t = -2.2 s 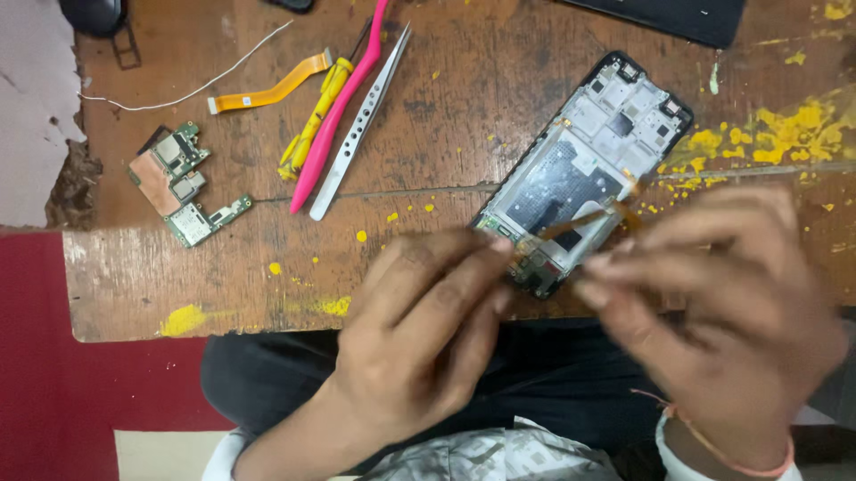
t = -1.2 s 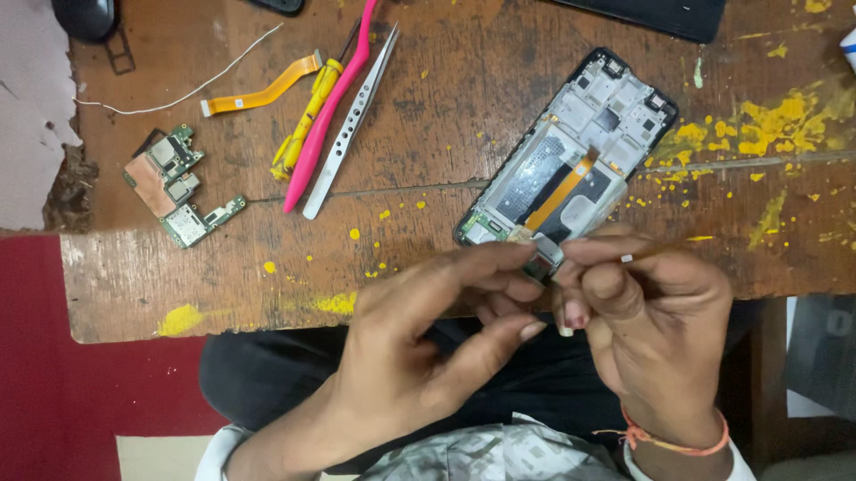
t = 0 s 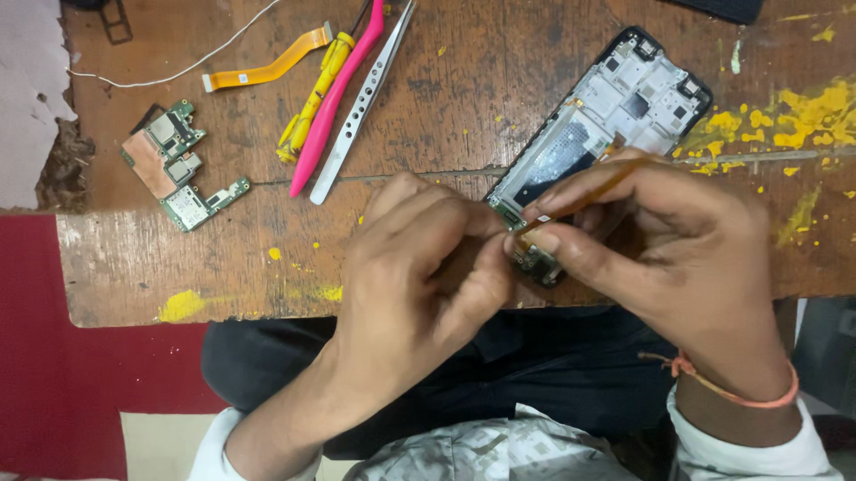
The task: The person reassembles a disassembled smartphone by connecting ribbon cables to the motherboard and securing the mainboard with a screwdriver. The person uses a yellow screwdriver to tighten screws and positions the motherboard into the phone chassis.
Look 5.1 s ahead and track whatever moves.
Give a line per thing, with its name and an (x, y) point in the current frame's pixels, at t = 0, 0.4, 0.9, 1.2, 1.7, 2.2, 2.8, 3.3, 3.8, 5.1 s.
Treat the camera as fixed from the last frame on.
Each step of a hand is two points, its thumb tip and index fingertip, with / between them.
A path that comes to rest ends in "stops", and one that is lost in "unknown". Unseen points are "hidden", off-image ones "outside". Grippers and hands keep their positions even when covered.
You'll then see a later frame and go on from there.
straight orange ribbon cable: (583, 198) (577, 199) (578, 187) (580, 184) (577, 187) (566, 172) (575, 177) (574, 177) (569, 167) (529, 157)
left hand: (502, 250)/(490, 231) (479, 250)/(487, 207) (483, 274)/(496, 205) (485, 281)/(499, 203) (494, 261)/(491, 191) (490, 275)/(501, 214) (479, 277)/(489, 210) (481, 273)/(492, 197) (494, 266)/(489, 205) (517, 290)/(558, 175)
right hand: (555, 231)/(555, 208) (532, 221)/(542, 201) (532, 209)/(545, 186) (531, 211)/(539, 191) (528, 206)/(535, 189) (532, 210)/(542, 181) (535, 215)/(548, 191) (534, 207)/(544, 184) (537, 202)/(565, 180) (624, 284)/(621, 285)

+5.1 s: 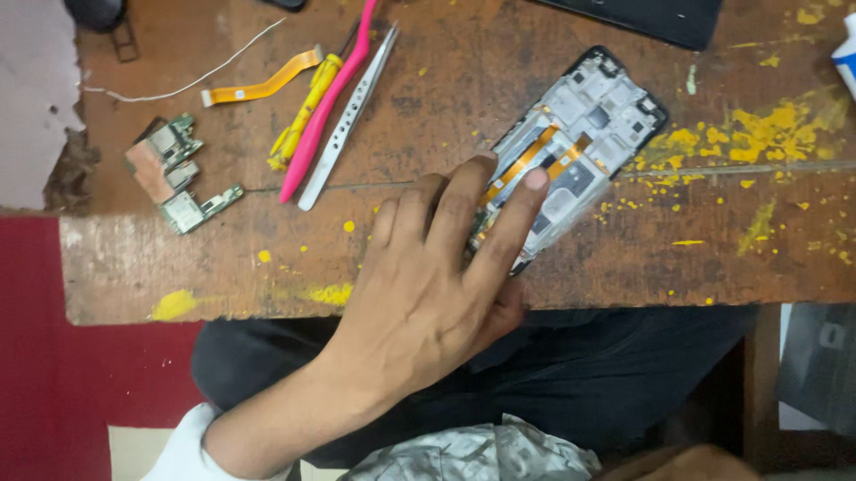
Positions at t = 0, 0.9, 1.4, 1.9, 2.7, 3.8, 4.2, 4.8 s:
straight orange ribbon cable: (519, 164) (534, 155) (523, 157) stops
S-curved orange ribbon cable: (266, 88) (266, 88) (254, 82) (409, 169) (616, 286) (606, 272) (554, 334) (619, 322)
left hand: (508, 284)/(538, 172) (522, 295)/(496, 172) (245, 84)/(257, 44) (216, 23)/outside (520, 296)/(530, 271) (521, 297)/(525, 271) (512, 313)/(514, 288) (561, 335)/(550, 299)
right hand: (608, 280)/(607, 283) (585, 264)/(570, 266) outside outside (637, 307)/(624, 305) (638, 285)/(634, 266) (566, 370)/(565, 347) (580, 343)/(584, 337)

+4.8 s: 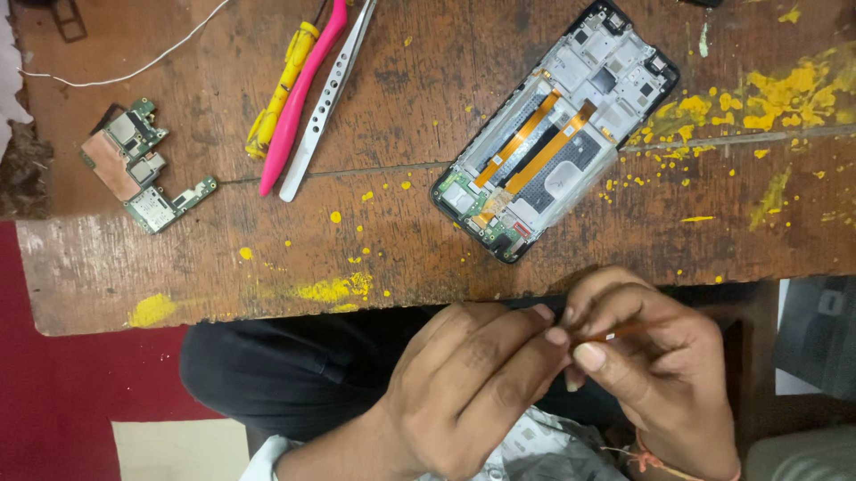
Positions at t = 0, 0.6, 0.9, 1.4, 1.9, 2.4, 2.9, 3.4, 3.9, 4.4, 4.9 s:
S-curved orange ribbon cable: (629, 329) (540, 288) (514, 239) (527, 243) (564, 314) (569, 233) (609, 200) (602, 189) (581, 194) stops
left hand: (566, 361)/(554, 327) (541, 334)/(531, 304) (504, 290)/(476, 273) (524, 333)/(525, 297) (546, 338)/(531, 323) (512, 292)/(520, 258) (521, 284)/(520, 217) (525, 281)/(527, 224) (523, 277)/(525, 224) (518, 278)/(521, 227) (518, 278)/(516, 222)
right hand: (583, 346)/(587, 338) (571, 304)/(565, 291) (585, 284)/(594, 256) (575, 309)/(577, 273) (574, 344)/(574, 310) (575, 243)/(578, 227) (571, 223)/(574, 192) (555, 224)/(564, 189) (554, 212)/(550, 174) (547, 224)/(554, 183) (556, 228)/(558, 190)

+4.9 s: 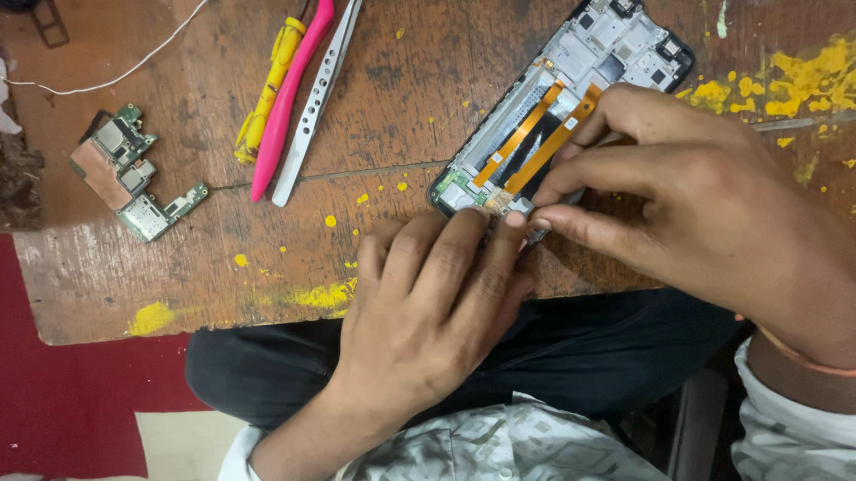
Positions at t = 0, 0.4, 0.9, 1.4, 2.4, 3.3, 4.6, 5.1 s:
S-curved orange ribbon cable: (579, 195) (579, 195) (570, 186) (572, 166) (573, 176) (575, 173) (569, 155) (570, 152)
left hand: (520, 279)/(514, 221) (522, 279)/(519, 223) (513, 278)/(505, 228) (507, 283)/(503, 226) (528, 278)/(505, 218) (527, 274)/(507, 219) (551, 290)/(502, 217) (552, 289)/(507, 213)
right hand: (557, 228)/(558, 189) (557, 224)/(556, 188) (549, 219)/(549, 178) (549, 225)/(546, 193) (542, 228)/(542, 197) (549, 227)/(548, 197) (548, 211)/(547, 172) (542, 218)/(540, 177)

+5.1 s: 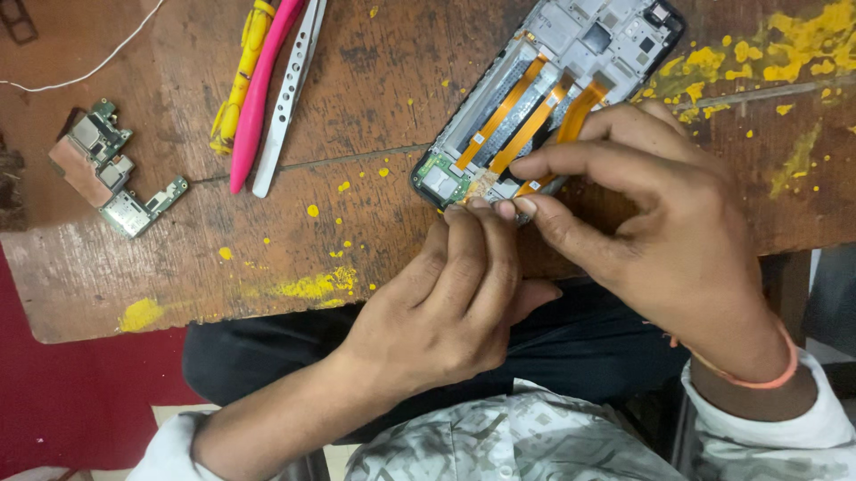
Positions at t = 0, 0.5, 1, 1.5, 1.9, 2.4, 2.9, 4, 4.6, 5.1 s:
left hand: (548, 281)/(499, 203) (536, 279)/(503, 203) (528, 282)/(507, 207) (525, 282)/(501, 208) (525, 284)/(501, 206) (522, 288)/(496, 217) (524, 274)/(494, 218) (515, 288)/(494, 226) (519, 281)/(484, 224) (513, 279)/(493, 202)

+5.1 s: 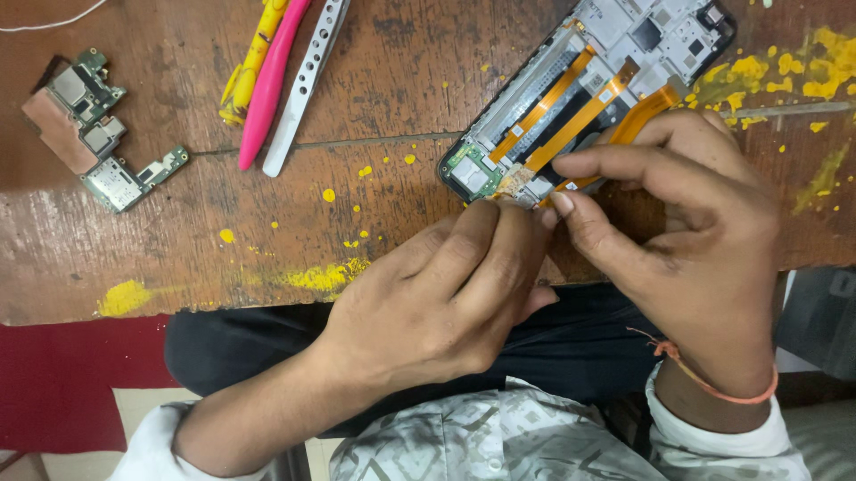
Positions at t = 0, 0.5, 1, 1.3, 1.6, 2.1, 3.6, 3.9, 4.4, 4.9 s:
left hand: (552, 284)/(545, 199) (532, 273)/(530, 197) (528, 263)/(509, 209) (532, 268)/(519, 202) (537, 262)/(525, 189) (531, 275)/(524, 190) (540, 272)/(533, 195) (539, 274)/(538, 194) (537, 264)/(529, 200) (538, 267)/(530, 207)
right hand: (566, 203)/(577, 152) (573, 188)/(585, 145) (568, 184)/(587, 144) (569, 188)/(583, 145) (571, 182)/(582, 142) (570, 180)/(583, 140) (566, 192)/(578, 145) (566, 192)/(577, 144) (562, 187)/(574, 144) (565, 204)/(572, 149)

